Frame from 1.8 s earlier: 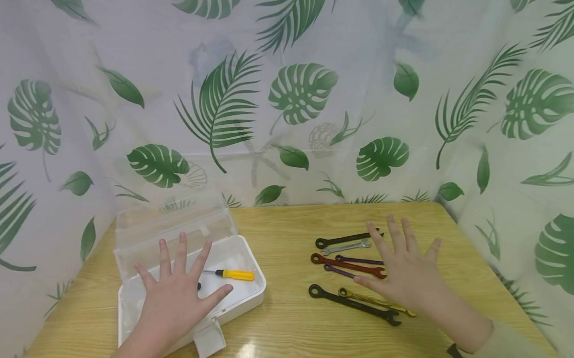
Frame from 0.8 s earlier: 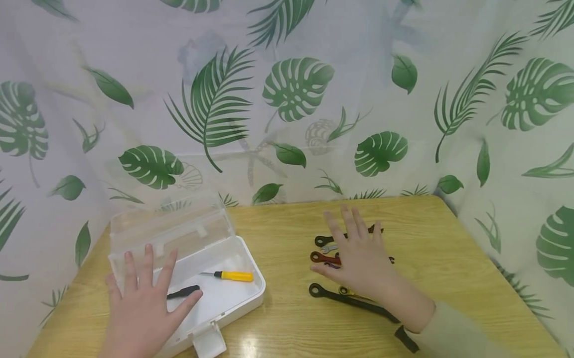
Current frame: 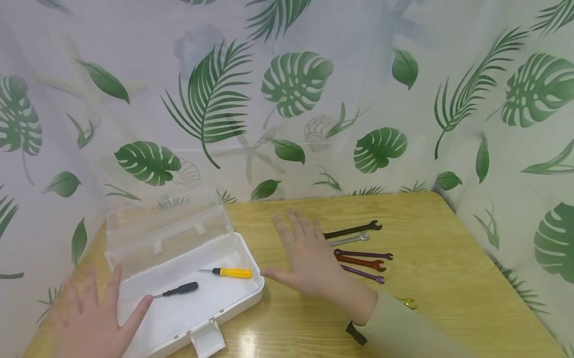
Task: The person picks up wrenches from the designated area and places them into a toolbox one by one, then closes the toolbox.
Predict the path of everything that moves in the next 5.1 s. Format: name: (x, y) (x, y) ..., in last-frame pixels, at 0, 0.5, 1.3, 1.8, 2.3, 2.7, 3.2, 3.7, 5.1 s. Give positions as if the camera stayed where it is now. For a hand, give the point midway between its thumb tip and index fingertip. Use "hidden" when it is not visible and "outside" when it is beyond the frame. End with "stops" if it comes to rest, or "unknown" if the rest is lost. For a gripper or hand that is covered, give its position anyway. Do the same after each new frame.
white toolbox with clear lid: (178, 272) (178, 272) (181, 277) (191, 274) (211, 266) (221, 260) (232, 256) (237, 254) (237, 254)
left hand: (158, 268) (150, 282) (157, 296) (166, 295) (182, 286) (192, 275) (202, 264) (207, 262) (205, 268)
right hand: (278, 237) (258, 249) (252, 258) unknown

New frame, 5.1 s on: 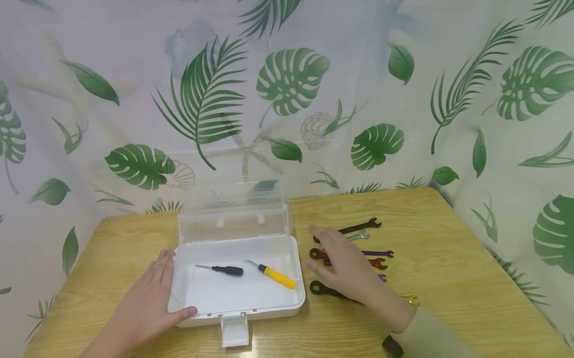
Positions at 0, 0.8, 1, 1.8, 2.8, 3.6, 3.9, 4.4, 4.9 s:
right hand: (313, 238) (337, 216) (341, 213) (349, 210) (345, 225) (345, 226) (345, 226) (347, 224) (345, 219)

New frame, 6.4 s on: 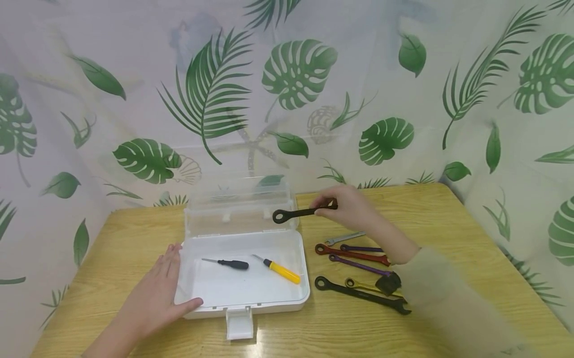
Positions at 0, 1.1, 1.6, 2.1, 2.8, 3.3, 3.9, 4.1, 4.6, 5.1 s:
black combination wrench: (309, 212) (254, 230) (245, 234) (238, 241) (243, 245) stops
right hand: (320, 209) (271, 225) (260, 228) (253, 234) (253, 235) (256, 229) (269, 222) (275, 220) (299, 212) (323, 207)

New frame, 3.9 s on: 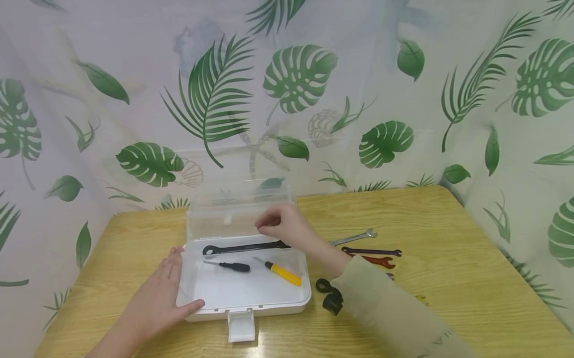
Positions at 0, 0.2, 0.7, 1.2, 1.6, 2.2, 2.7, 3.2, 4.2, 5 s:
small silver wrench: (352, 238) (352, 238) (352, 238) (352, 238) (352, 238) (352, 238) (346, 241) (347, 242) (347, 239) (343, 228)
right hand: (270, 225) (276, 222) (300, 214) (323, 209) (339, 210) (348, 220) (347, 230) (348, 234) (348, 236) (343, 226)

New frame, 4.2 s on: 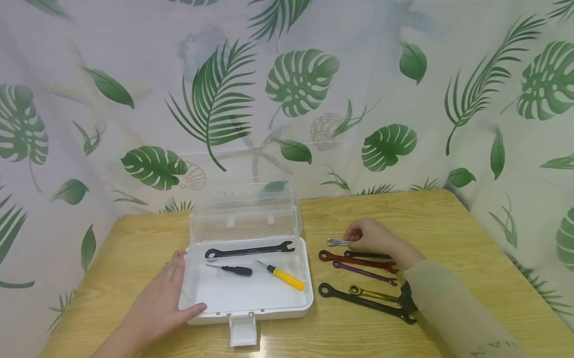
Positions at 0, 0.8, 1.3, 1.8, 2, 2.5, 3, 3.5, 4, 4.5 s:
small silver wrench: (348, 243) (344, 233) (330, 222) (313, 225) (305, 228) (282, 236) (265, 239) (252, 240) (247, 241) (244, 245)
right hand: (351, 239) (346, 230) (335, 221) (320, 223) (314, 225) (292, 232) (277, 235) (264, 237) (258, 237) (255, 239)

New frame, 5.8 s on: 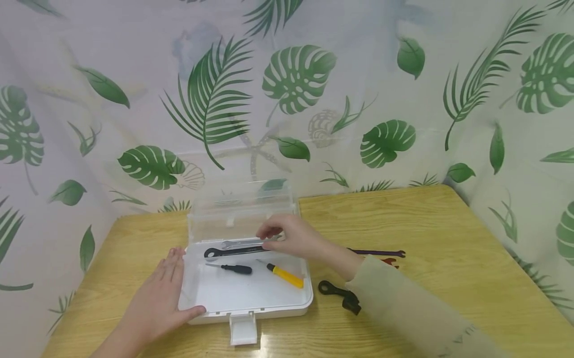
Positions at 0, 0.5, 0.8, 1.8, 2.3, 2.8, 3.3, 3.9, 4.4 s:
small dark purple wrench: (375, 253) (375, 253) (375, 253) (375, 253) (375, 253) (362, 249) stops
right hand: (272, 237) (286, 239) (296, 238) (347, 232) (362, 236) (369, 242) stops

